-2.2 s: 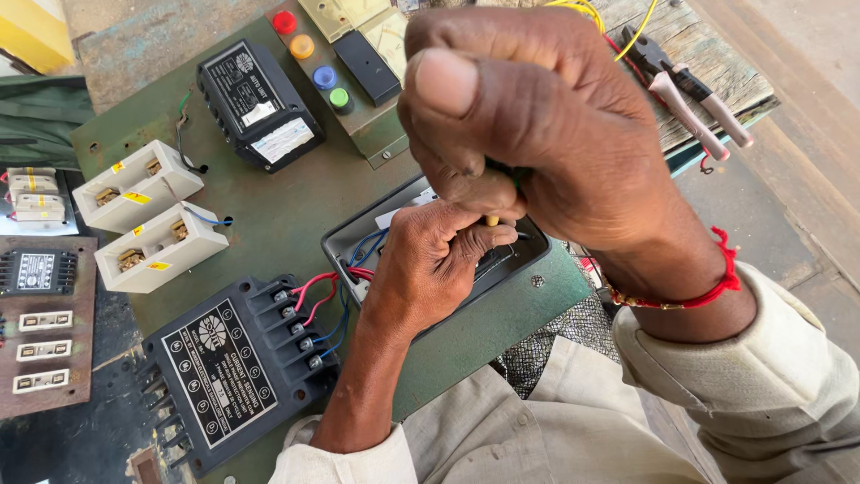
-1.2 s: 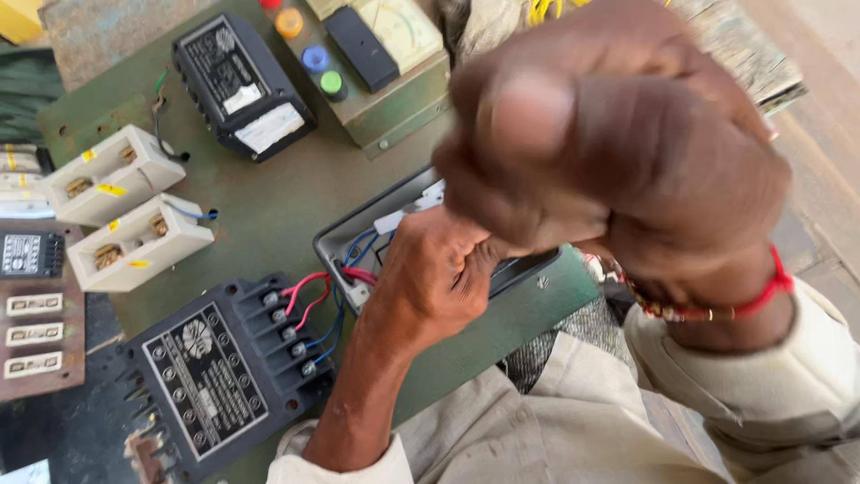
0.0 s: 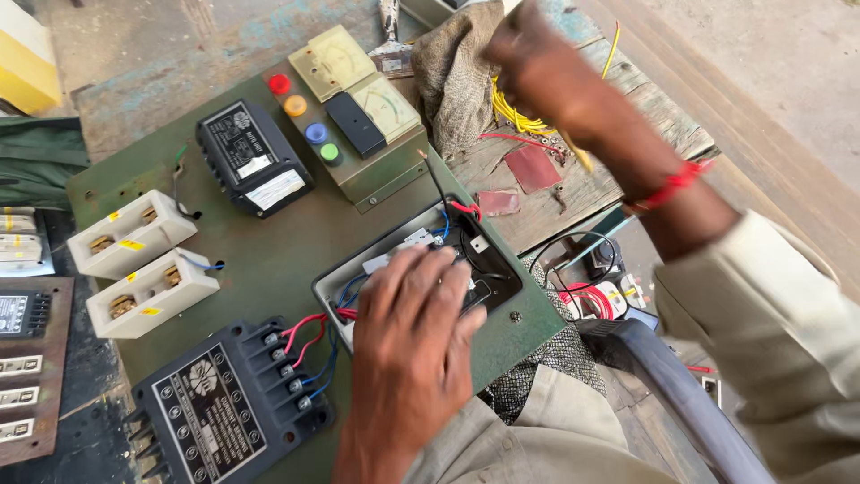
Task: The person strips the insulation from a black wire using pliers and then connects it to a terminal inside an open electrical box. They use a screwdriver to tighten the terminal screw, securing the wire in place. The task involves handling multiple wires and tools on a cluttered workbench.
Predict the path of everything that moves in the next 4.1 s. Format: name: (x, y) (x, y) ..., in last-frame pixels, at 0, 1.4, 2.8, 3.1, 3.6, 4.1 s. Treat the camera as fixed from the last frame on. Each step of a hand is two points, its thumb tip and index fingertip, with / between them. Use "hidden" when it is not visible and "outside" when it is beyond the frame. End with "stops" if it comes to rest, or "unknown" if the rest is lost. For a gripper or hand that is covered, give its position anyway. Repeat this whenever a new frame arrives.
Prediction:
green-handled screwdriver: (564, 134) (517, 141) stops
left hand: (474, 308)/(463, 264) (507, 276)/(482, 267) (492, 294)/(481, 277) (492, 289)/(479, 274) (495, 290)/(482, 271) (494, 257)/(481, 236)
right hand: (486, 46)/(502, 46) (485, 228)/(477, 210) (487, 236)/(482, 221) (494, 240)/(500, 233) (494, 247)/(502, 239) (495, 241)/(495, 229)

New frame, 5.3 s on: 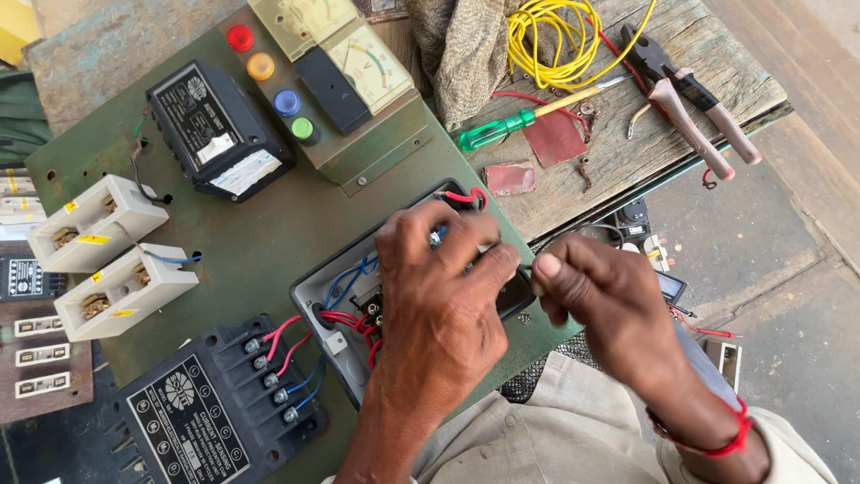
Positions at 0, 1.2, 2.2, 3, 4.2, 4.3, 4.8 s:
black wire with stripped end: (525, 273) (491, 281) (474, 266) (468, 258) (450, 258) (448, 258) (468, 258)
left hand: (489, 279)/(510, 255) (493, 292)/(483, 284) (465, 302)/(459, 251) (464, 305)/(452, 245) unknown
right hand: (540, 263)/(545, 289) (501, 296)/(497, 268) (513, 291)/(493, 260) (518, 296)/(485, 257) (506, 290)/(468, 256) (509, 292)/(468, 259) (527, 236)/(517, 196)

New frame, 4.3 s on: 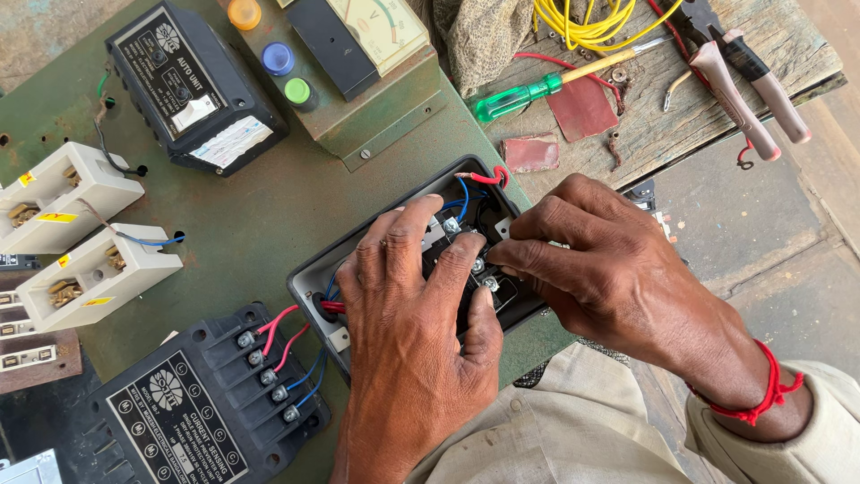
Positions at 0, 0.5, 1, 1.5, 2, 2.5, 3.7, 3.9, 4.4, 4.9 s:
green-handled screwdriver: (562, 79) (562, 79) (547, 70) (597, 99) (524, 171) (533, 196) (573, 247) (562, 284) (572, 282) (554, 273)
black wire with stripped end: (489, 258) (517, 263) (517, 263) hidden hidden hidden hidden hidden hidden hidden
left hand: (486, 300)/(473, 235) (481, 305)/(467, 232) (429, 262)/(437, 214) (516, 256)/(512, 188) (505, 250)/(492, 236) (506, 255)/(494, 249) (515, 267)/(502, 246) (517, 268)/(508, 240) (522, 266)/(505, 249) (510, 258)/(510, 243)
right hand: (535, 288)/(494, 251) (558, 226)/(551, 181) (541, 111)/(548, 46) (604, 138)/outside (474, 229)/outside (486, 249)/outside (514, 282)/(587, 97) (527, 312)/(543, 183) (517, 309)/(559, 112) (469, 292)/(487, 141)

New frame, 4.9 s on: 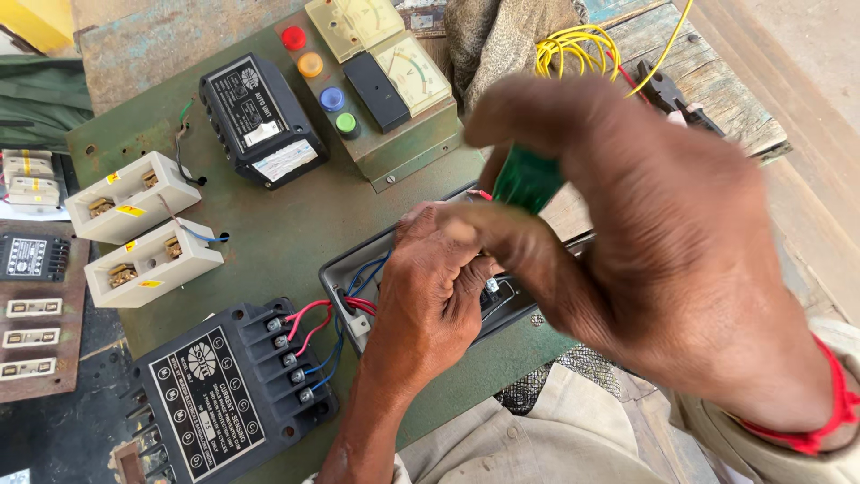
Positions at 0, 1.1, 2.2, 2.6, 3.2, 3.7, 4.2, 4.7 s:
green-handled screwdriver: (521, 191) (496, 153) (490, 177) (514, 176) (552, 174) (551, 185) (550, 196) (501, 164)
left hand: (502, 257)/(502, 244) (494, 261)/(495, 245) (495, 254)/(493, 247) (508, 258)/(519, 248) (501, 260)/(510, 252) (500, 261)/(511, 258) (485, 266)/(490, 257) (486, 248)/(494, 236)
right hand: (473, 229)/(485, 125) (421, 152)/(454, 222) (414, 165)/(493, 219) (487, 135)/(526, 230) (461, 168)/(517, 238) (467, 146)/(511, 234) (436, 172)/(522, 244) (419, 179)/(471, 199)

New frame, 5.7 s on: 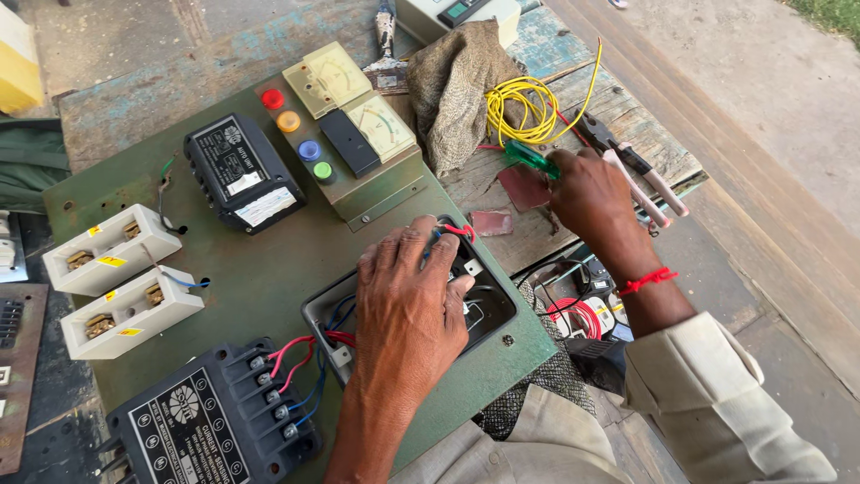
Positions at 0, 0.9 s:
green-handled screwdriver: (544, 164) (566, 145)
left hand: (465, 285)/(450, 237) (446, 280)/(434, 242)
right hand: (560, 182)/(551, 159) (578, 167)/(575, 135)

